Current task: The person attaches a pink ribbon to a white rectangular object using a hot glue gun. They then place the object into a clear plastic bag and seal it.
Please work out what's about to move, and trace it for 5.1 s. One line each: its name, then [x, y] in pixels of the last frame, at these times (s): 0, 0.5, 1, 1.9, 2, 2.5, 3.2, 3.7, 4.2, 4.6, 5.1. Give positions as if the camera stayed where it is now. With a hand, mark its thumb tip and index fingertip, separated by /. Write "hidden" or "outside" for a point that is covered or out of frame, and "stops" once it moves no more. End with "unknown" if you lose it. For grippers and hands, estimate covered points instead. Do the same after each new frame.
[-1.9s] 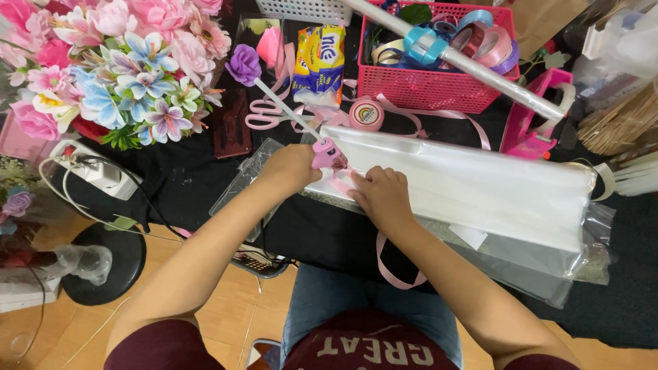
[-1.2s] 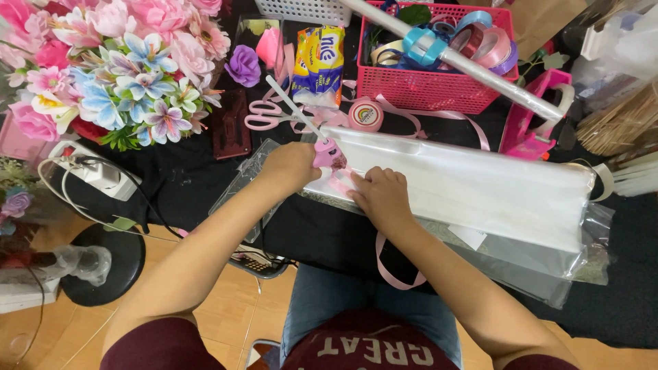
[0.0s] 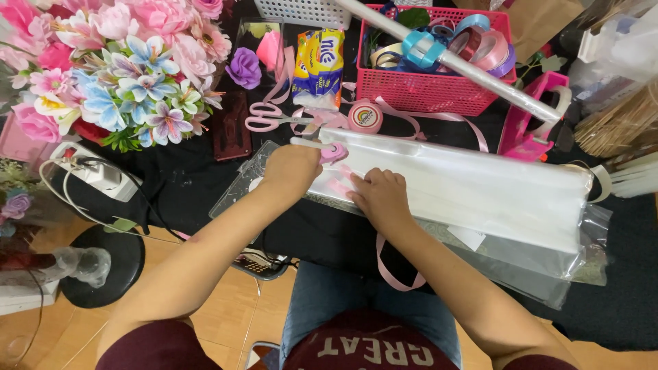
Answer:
pink hot glue gun: [331, 153] [245, 137] [240, 181] [233, 186] stops
short pink ribbon strip: [340, 185] [340, 184] [340, 181] [353, 189] [346, 181] [370, 204] [378, 205] [382, 213] [396, 205] [439, 169] [450, 255]
left hand: [315, 165]/[309, 163] [263, 161]/[247, 178] [254, 193]/[236, 199] [331, 213]/[325, 208] [352, 206]/[352, 204] [356, 204]/[353, 201] [355, 202]/[354, 205] [353, 198]/[354, 204] [357, 196]/[365, 196] [408, 185]/[409, 185] [411, 219]/[419, 220]
right hand: [352, 194]/[353, 179] [351, 194]/[351, 178] [350, 192]/[352, 178] [355, 186]/[357, 182] [358, 185]/[359, 183] [381, 180]/[358, 177] [393, 176]/[367, 180] [386, 188]/[371, 181] [388, 169]/[387, 161] [458, 185]/[457, 170] [475, 211]/[478, 208]

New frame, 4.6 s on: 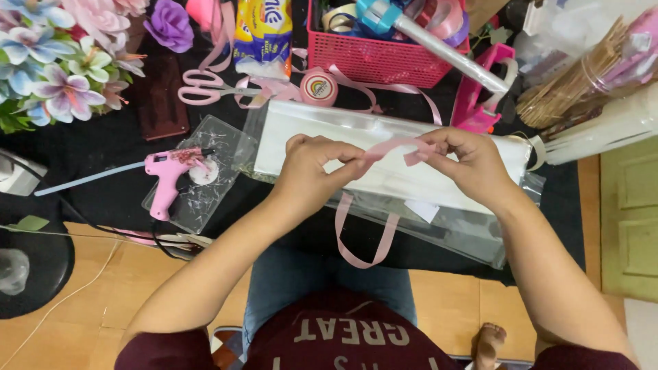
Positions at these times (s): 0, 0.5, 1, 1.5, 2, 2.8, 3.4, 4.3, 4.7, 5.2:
short pink ribbon strip: [396, 143] [408, 231] [404, 243] [389, 229] [379, 225] [373, 237] [361, 236] [383, 232] [373, 256] [368, 282]
left hand: [365, 162]/[366, 162] [369, 197]/[377, 198] [363, 197]/[373, 190] [377, 197]/[385, 201] [366, 192]/[379, 206] [380, 198]/[389, 215] [379, 197]/[371, 198] [355, 204]/[355, 195] [340, 229]/[345, 231] [336, 250]/[337, 256]
right hand: [415, 160]/[413, 144] [431, 185]/[434, 182] [420, 191]/[421, 195] [392, 201]/[388, 196] [404, 213]/[412, 202] [394, 207]/[389, 212] [395, 205]/[388, 209] [422, 216]/[423, 215] [408, 253]/[404, 253] [410, 270]/[405, 271]

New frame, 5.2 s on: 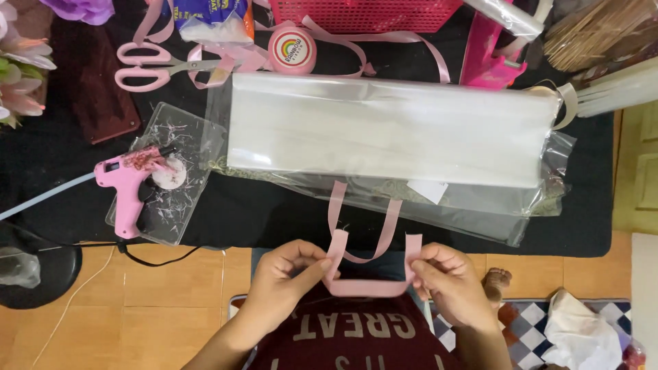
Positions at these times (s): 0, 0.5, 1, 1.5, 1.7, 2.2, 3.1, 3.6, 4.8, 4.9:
short pink ribbon strip: [368, 289] [357, 261] stops
left hand: [329, 260]/[330, 266] [332, 216]/[329, 210] [329, 209]/[329, 203] [330, 210]/[334, 199] [330, 208]/[331, 198] [333, 211]/[333, 199] [350, 222]/[339, 189] [349, 223]/[337, 187] [352, 228]/[336, 185] [350, 228]/[332, 182]
right hand: [415, 266]/[410, 268] [398, 229]/[398, 227] [396, 226]/[397, 225] [397, 225]/[402, 222] [394, 226]/[397, 220] [393, 227]/[395, 214] [411, 225]/[397, 207] [410, 226]/[392, 207] [418, 225]/[396, 208] [425, 226]/[404, 205]

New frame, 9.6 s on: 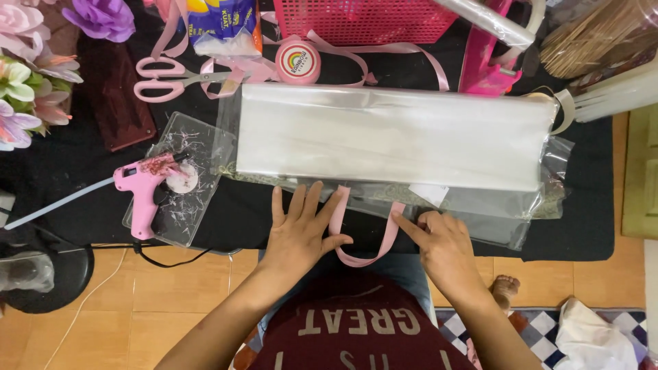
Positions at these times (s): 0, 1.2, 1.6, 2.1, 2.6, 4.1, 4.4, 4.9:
short pink ribbon strip: [359, 261] [389, 297] [394, 301] [386, 253] [392, 229] [381, 346] [383, 340] [395, 353]
clear plastic bag with ribbon handle: [378, 203] [387, 211] [388, 216] [392, 208] [402, 171] [388, 248] stops
white folded stack of plastic wrap: [393, 137] [393, 137] [393, 137] [393, 137] [393, 137] [393, 137] [385, 145] [389, 123]
left hand: [354, 240]/[338, 190] [374, 298]/[362, 304] [296, 217]/[333, 200] [261, 201]/[263, 199] [258, 163]/[270, 161] [261, 252]/[267, 259] [264, 256]/[262, 268] [264, 254]/[278, 256]
right hand: [423, 232]/[398, 215] [460, 224]/[454, 217] [494, 240]/[481, 235] [532, 226]/[533, 210] [540, 192]/[567, 173] [495, 214]/[492, 187] [493, 204]/[478, 186] [530, 144]/[517, 140]

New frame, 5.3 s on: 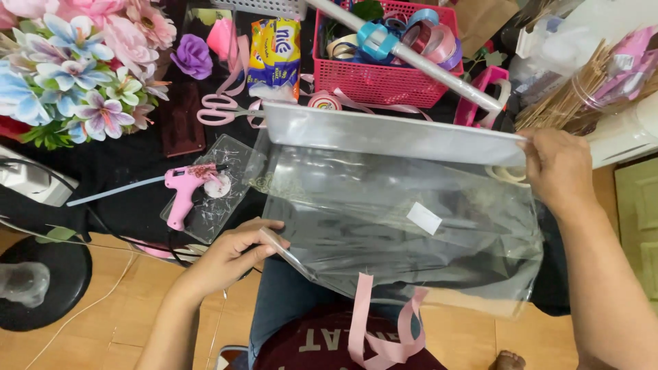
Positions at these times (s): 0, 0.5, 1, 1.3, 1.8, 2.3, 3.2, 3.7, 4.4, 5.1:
short pink ribbon strip: [380, 349] [375, 342] [346, 340] [355, 252] [350, 230] [347, 172] [353, 159] [357, 157] [374, 159] [373, 157]
clear plastic bag with ribbon handle: [396, 262] [398, 280] [390, 293] [421, 249] [422, 187] [408, 185] [411, 166] [410, 169] [425, 169] [422, 164]
white folded stack of plastic wrap: [396, 137] [402, 144] [394, 179] [403, 180] [398, 176] stops
small white barcode label: [424, 218] [424, 218] [424, 218] [424, 218] [424, 218] [424, 218] [424, 218] [441, 232] [340, 193] [325, 180]
left hand: [272, 248]/[278, 257] [248, 269]/[262, 276] [229, 241]/[244, 247] [249, 140]/[260, 149] [272, 65]/[287, 70] [292, 165]/[280, 139] [398, 235]/[394, 235] [425, 243]/[431, 233] [353, 181]/[360, 184] [336, 168]/[345, 167]
right hand: [529, 144]/[523, 143] [522, 137]/[518, 134] [488, 167]/[482, 156] [540, 224]/[500, 198] [505, 257]/[504, 240] [548, 220]/[538, 227] [543, 195]/[533, 198] [541, 198]/[526, 202] [530, 201]/[519, 206] [529, 200]/[519, 204]

